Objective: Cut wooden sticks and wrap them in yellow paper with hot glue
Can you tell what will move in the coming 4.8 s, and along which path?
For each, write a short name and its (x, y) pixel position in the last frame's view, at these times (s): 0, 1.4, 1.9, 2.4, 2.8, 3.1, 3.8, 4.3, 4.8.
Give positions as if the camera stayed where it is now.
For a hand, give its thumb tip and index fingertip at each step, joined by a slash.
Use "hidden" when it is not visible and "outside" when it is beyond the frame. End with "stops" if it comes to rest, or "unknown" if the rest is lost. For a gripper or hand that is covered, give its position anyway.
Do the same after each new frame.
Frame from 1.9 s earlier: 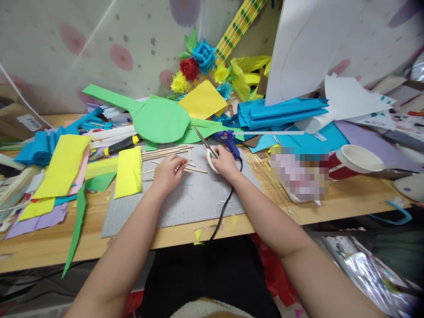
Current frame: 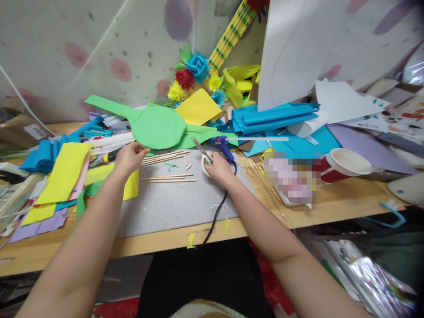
green paper lute shape: (157, 125) (159, 126) (148, 127) (172, 176) (167, 181) (170, 180) (167, 178) stops
bunch of wooden sticks: (169, 178) (169, 165) (201, 150) (169, 175) (171, 176) (168, 183) (180, 189) (174, 185) (171, 184)
left hand: (149, 151)/(147, 153) (142, 131)/(140, 133) (127, 137)/(127, 133) (145, 170)/(145, 165) (146, 164)/(147, 150) (153, 152)/(152, 141) (171, 196)/(171, 197) (166, 193)/(163, 186) (181, 199)/(181, 183)
right hand: (205, 163)/(210, 159) (174, 169)/(174, 168) (192, 155)/(195, 165) (177, 175)/(181, 172) (178, 176)/(178, 172) (174, 183)/(174, 176) (184, 180)/(186, 179) (183, 181)/(182, 180) (182, 178)/(181, 176)

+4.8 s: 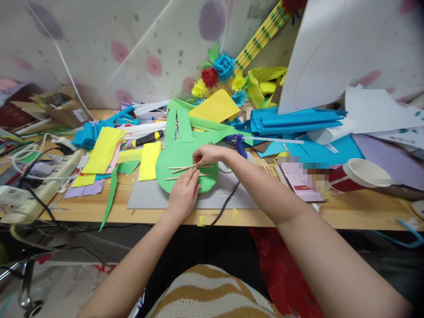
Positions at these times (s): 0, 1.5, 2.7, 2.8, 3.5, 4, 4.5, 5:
left hand: (197, 184)/(198, 170) (193, 173)/(193, 162) (194, 171)/(192, 158) stops
right hand: (198, 167)/(197, 166) (210, 165)/(205, 158) (204, 165)/(203, 163) (203, 162)/(202, 161) (201, 156)/(201, 154) (199, 155)/(202, 155) (200, 155)/(201, 155) (214, 151)/(211, 150)

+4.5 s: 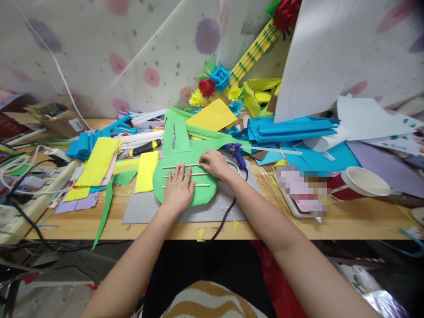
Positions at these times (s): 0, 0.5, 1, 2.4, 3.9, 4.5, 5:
wooden stick: hidden hidden hidden (202, 148) (182, 160) stops
right hand: (199, 165)/(200, 165) (213, 161)/(210, 159) (216, 164)/(213, 163) (214, 153)/(214, 155) (203, 155)/(202, 156) stops

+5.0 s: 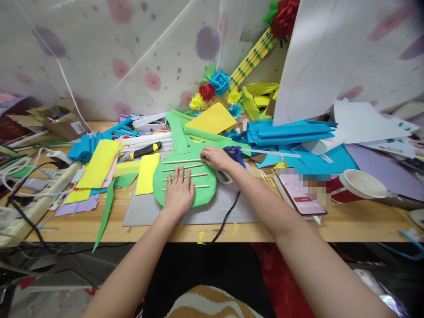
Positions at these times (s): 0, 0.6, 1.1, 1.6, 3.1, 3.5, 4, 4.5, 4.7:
green paper lute shape: (185, 178) (185, 178) (185, 178) (185, 178) (172, 135) stops
bunch of wooden sticks: (185, 177) (187, 176) (187, 181) (144, 158) (132, 119) (186, 165) (174, 165) (179, 166) (181, 166)
wooden stick: (184, 162) (195, 148) (198, 146) (205, 145) (194, 101) (190, 151) (181, 165) stops
right hand: (203, 159)/(202, 160) (208, 160)/(207, 160) (209, 161)/(209, 161) (209, 160)/(208, 160) (198, 127)/(198, 127) (198, 170)/(199, 170) (196, 179)/(197, 181) stops

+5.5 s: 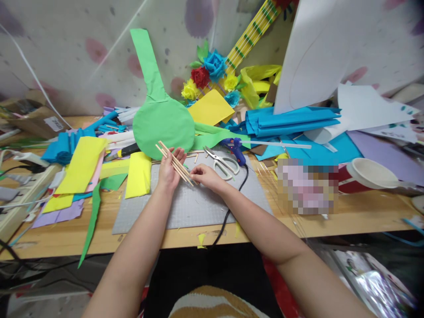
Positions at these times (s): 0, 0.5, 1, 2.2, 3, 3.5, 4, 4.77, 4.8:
bunch of wooden sticks: (174, 163) (157, 159) (181, 175) (186, 171) stops
wooden stick: (178, 162) (181, 147) (185, 153) (189, 150) (197, 136) (184, 154) (183, 155) (197, 156) (198, 156)
wooden stick: hidden hidden hidden hidden (180, 149) (183, 156) (182, 157) (197, 154) (199, 155)
left hand: (169, 151)/(172, 150) (156, 147)/(160, 147) (195, 176)/(198, 169) (179, 156)/(182, 156) (178, 154)/(176, 156) (187, 154)/(181, 156) (189, 158)/(185, 155) (200, 166)/(200, 160) (200, 166)/(200, 160)
right hand: (190, 178)/(191, 179) (196, 166)/(198, 166) (203, 171)/(203, 170) (207, 167)/(208, 166) (208, 158)/(210, 157) (194, 170)/(197, 170) (194, 178)/(196, 172) (196, 176)/(192, 175) (196, 176)/(193, 175)

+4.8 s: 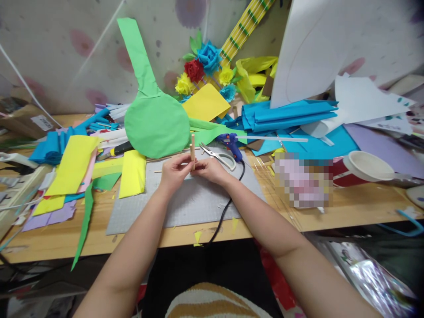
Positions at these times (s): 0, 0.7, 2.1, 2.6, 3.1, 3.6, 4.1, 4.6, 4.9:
white-handled scissors: (213, 155) (213, 155) (211, 155) (213, 151) (205, 160) stops
wooden stick: (193, 154) (190, 152) (184, 160) (184, 155) (185, 157) (187, 158) stops
wooden stick: (193, 152) (191, 150) (189, 160) (188, 153) (189, 156) (191, 157) stops
left hand: (194, 163)/(195, 157) (195, 163)/(196, 158) (187, 164)/(187, 165) (183, 159)/(185, 158) (185, 160)/(187, 156) (190, 161)/(193, 162) (191, 161)/(193, 163) stops
right hand: (192, 173)/(188, 173) (191, 174)/(192, 175) (213, 164)/(221, 159) (207, 167)/(214, 161) (202, 175)/(209, 171) (204, 172)/(208, 173) (204, 173)/(211, 173) stops

